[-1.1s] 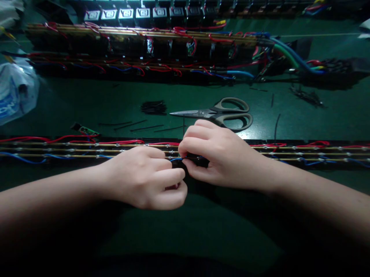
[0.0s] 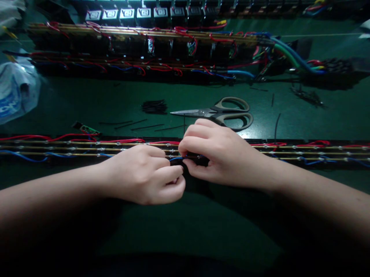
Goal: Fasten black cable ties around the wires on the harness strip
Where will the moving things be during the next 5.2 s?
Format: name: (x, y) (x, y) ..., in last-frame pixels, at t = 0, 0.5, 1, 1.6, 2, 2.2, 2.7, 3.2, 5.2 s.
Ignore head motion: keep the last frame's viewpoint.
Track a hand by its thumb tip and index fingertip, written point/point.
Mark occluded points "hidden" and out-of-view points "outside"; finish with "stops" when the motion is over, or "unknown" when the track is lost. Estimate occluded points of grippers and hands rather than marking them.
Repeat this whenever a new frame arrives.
grey-handled scissors: (217, 114) (217, 114) (217, 114) (217, 114) (217, 114) (217, 114) (241, 87) outside outside
long black wired harness strip: (184, 152) (185, 151) (183, 151) (181, 151) (184, 151) (184, 152) (182, 151) (185, 159) (185, 159)
left hand: (177, 173)/(174, 178) (175, 183)/(174, 184) (168, 160)/(160, 145) (153, 149)/(152, 156) (153, 153)/(154, 156) (154, 155)/(156, 152) (156, 158)/(158, 146) unknown
right hand: (186, 154)/(186, 158) (182, 158)/(175, 145) (182, 160)/(175, 146) (178, 172)/(191, 179) (202, 148)/(210, 155) (238, 115)/(231, 109) (253, 95)/(248, 82) (334, 145)/(341, 135) (331, 180)/(329, 166)

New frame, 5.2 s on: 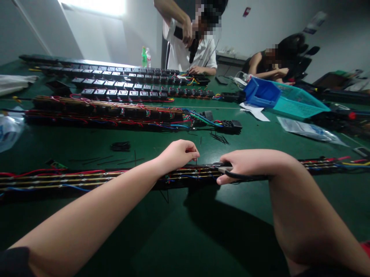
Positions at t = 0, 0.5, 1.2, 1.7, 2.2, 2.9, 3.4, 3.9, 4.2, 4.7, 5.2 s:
grey-handled scissors: (224, 169) (225, 166) (236, 161) (239, 161) (248, 167) (258, 178) (252, 182) (248, 181) (245, 180) (244, 177) (226, 169)
black cable tie: hidden (197, 161) (142, 146) (124, 149) hidden hidden hidden hidden hidden hidden hidden
right hand: (215, 182)/(225, 177) (216, 179)/(229, 175) (235, 180)/(239, 171) (235, 178)/(239, 171) (239, 180)/(251, 178) (256, 197)/(267, 188) (250, 198)/(262, 192) (246, 198)/(260, 191) (245, 197)/(256, 189) (247, 195)/(255, 184) unknown

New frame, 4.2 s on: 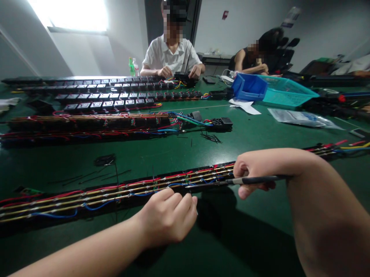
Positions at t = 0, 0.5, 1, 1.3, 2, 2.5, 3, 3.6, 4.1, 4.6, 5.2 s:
grey-handled scissors: (236, 181) (235, 178) (217, 172) (206, 168) (193, 175) (189, 177) (189, 171) (189, 174) (201, 175) (208, 187) (207, 187)
black cable tie: (153, 172) (153, 172) (155, 168) (157, 172) (154, 169) (153, 169) (122, 157) (106, 161) hidden hidden hidden
left hand: (195, 203)/(195, 201) (195, 206)/(195, 203) (154, 158)/(151, 161) (159, 166)/(155, 168) (159, 165)/(155, 161) (158, 164)/(153, 163) (117, 161)/(117, 161) (99, 162)/(102, 162) (153, 214)/(141, 225) (157, 205)/(155, 204) (151, 207)/(154, 209)

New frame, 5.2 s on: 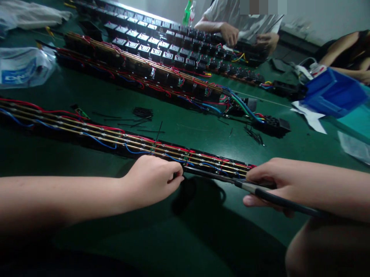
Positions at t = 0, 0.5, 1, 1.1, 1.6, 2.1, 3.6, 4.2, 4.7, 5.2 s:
grey-handled scissors: (245, 185) (240, 181) (239, 181) (239, 181) (240, 152) (224, 147) (175, 155) (173, 155) (210, 168) (206, 181)
black cable tie: (158, 135) (158, 135) (158, 135) (158, 135) (158, 135) (158, 135) (158, 133) (157, 129) (144, 116) hidden
left hand: (177, 175)/(177, 178) (178, 175)/(178, 178) (178, 175)/(178, 178) (178, 175)/(177, 178) (173, 161)/(167, 165) (150, 116)/(144, 118) (157, 133)/(156, 136) (158, 130)/(155, 135) (142, 118)/(139, 121) (126, 159)/(139, 164)
right hand: (241, 203)/(257, 203) (234, 198)/(251, 200) (232, 195)/(246, 196) (233, 197)/(245, 196) (228, 166)/(239, 168) (219, 169)/(227, 157) (163, 177)/(186, 157) (174, 167)/(189, 162) (203, 186)/(224, 179) (196, 206)/(214, 196)

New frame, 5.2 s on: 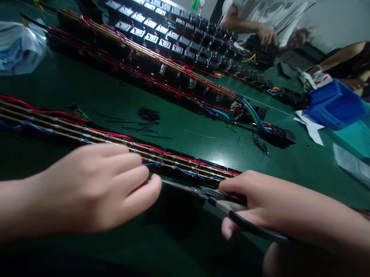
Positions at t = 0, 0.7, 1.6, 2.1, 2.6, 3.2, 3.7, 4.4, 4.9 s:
grey-handled scissors: (219, 202) (217, 194) (217, 190) (217, 185) (223, 157) (212, 127) (199, 131) stops
left hand: (136, 179)/(149, 183) (150, 180)/(155, 181) (147, 184)/(156, 186) (149, 181)/(148, 186) (144, 137)/(154, 130) (156, 143)/(153, 138) (147, 165)/(154, 146) (152, 159)/(152, 147) (131, 118)/(133, 119)
right hand: (213, 235)/(226, 216) (206, 216)/(209, 208) (206, 206)/(218, 205) (209, 207)/(222, 201) (208, 173)/(220, 169) (211, 136)/(214, 138) (201, 140)/(201, 135) (156, 164)/(159, 140) (162, 161)/(168, 156)

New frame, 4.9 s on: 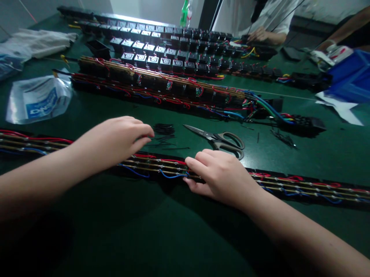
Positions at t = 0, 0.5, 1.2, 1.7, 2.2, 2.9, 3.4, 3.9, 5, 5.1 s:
long black wired harness strip: (186, 169) (187, 169) (187, 168) (187, 169) (187, 168) (187, 168) (187, 169) (187, 169) (203, 172) (207, 173)
left hand: (150, 138)/(151, 138) (141, 144)/(139, 141) (139, 142)/(136, 143) (147, 141)/(144, 141) (142, 144)/(140, 144) (143, 143)/(141, 143) (149, 138)/(143, 137) (147, 138)/(144, 139) (136, 140)/(133, 142) (139, 141)/(135, 142)
right hand: (186, 174)/(190, 168) (184, 177)/(188, 168) (184, 176)/(188, 166) (184, 177)/(188, 166) (184, 177)/(188, 166) (184, 177)/(187, 166) (184, 177)/(188, 167) (184, 176)/(188, 166) (205, 175)/(207, 172) (211, 176)/(213, 173)

